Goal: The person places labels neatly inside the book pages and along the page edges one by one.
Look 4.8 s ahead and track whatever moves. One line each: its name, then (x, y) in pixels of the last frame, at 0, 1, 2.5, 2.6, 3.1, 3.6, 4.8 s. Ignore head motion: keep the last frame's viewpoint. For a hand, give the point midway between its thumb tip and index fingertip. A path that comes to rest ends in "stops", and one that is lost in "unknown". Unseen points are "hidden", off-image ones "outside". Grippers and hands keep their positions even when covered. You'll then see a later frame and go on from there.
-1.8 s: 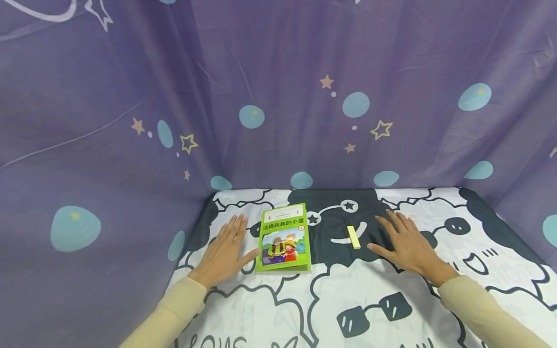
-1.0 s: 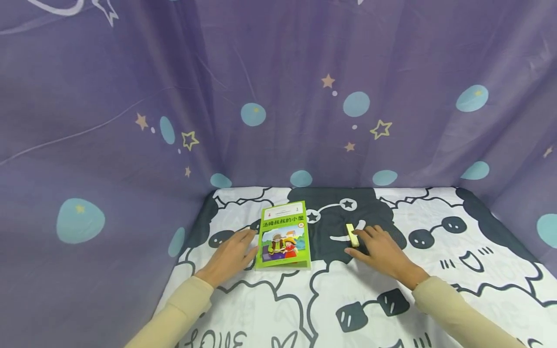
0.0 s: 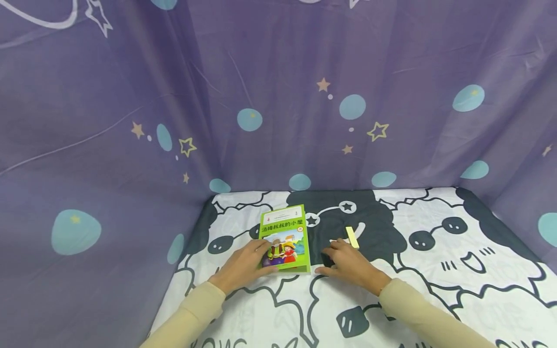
green children's book: (284, 239) (284, 240) (285, 240) (285, 240) (278, 239) (271, 240) (265, 242)
left hand: (268, 256) (272, 263) (263, 258) (266, 258) (261, 256) (256, 260) (252, 254)
right hand: (313, 262) (302, 269) stops

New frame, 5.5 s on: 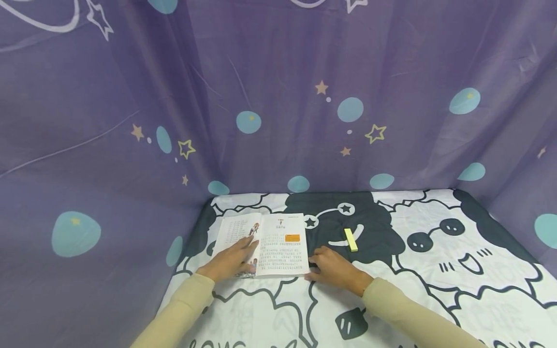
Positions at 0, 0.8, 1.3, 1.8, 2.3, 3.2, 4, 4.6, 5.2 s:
right hand: (301, 270) (307, 267) (327, 251) (346, 247) (346, 247) (346, 248) (346, 250) (343, 239) (343, 234)

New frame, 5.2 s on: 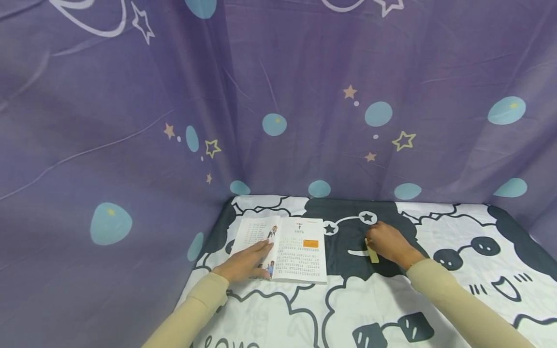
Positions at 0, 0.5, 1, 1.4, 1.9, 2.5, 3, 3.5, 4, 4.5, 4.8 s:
yellow sticky label: (372, 251) (372, 251) (372, 251) (372, 250) (371, 250) (371, 248) (370, 243) (370, 234) (363, 229) (358, 229) (353, 229)
right hand: (363, 243) (366, 240) (365, 241) (365, 240) (365, 238) (366, 238) (366, 236) (365, 232) (359, 229) (354, 230) (348, 230)

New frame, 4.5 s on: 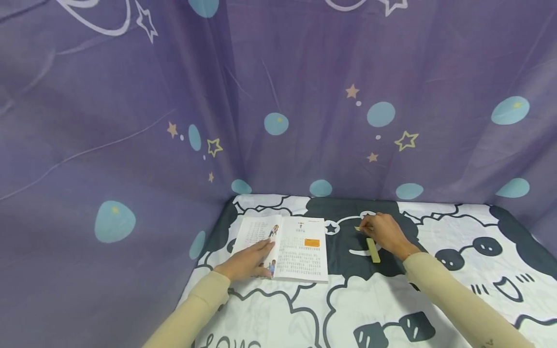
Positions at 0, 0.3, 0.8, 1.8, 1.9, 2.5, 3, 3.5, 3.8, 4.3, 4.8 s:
yellow sticky label: (359, 229) (355, 229) (350, 228) (328, 224) (327, 224) (319, 223) (316, 226) (316, 226) (314, 225) (314, 226) (320, 227)
right hand: (355, 230) (349, 230) (344, 228) (326, 224) (324, 223) (315, 222) (312, 225) (313, 227) (313, 228) (313, 228) (322, 230)

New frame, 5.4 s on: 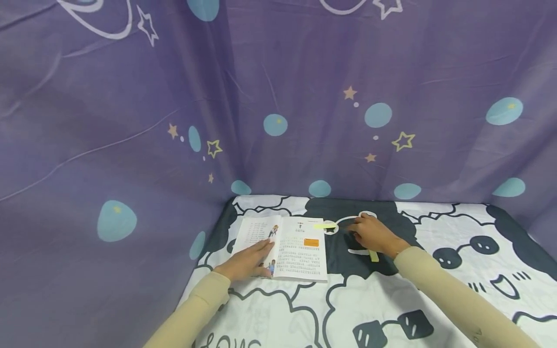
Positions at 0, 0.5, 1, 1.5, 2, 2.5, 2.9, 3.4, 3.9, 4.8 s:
right hand: (344, 233) (360, 243) (366, 257) (366, 259) (368, 251) (367, 249) (362, 244) (363, 242) stops

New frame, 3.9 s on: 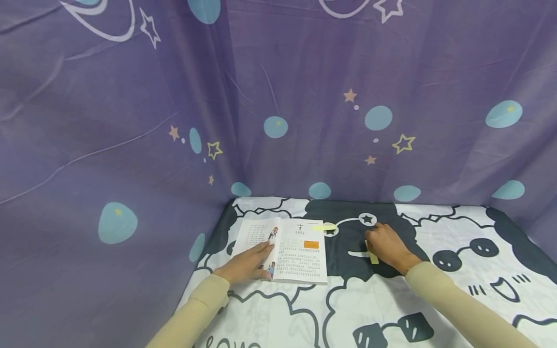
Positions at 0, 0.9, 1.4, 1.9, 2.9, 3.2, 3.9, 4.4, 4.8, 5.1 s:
yellow sticky label: (372, 254) (371, 252) (371, 252) (371, 251) (372, 251) (372, 251) (370, 247) (368, 238) (363, 234) (359, 235)

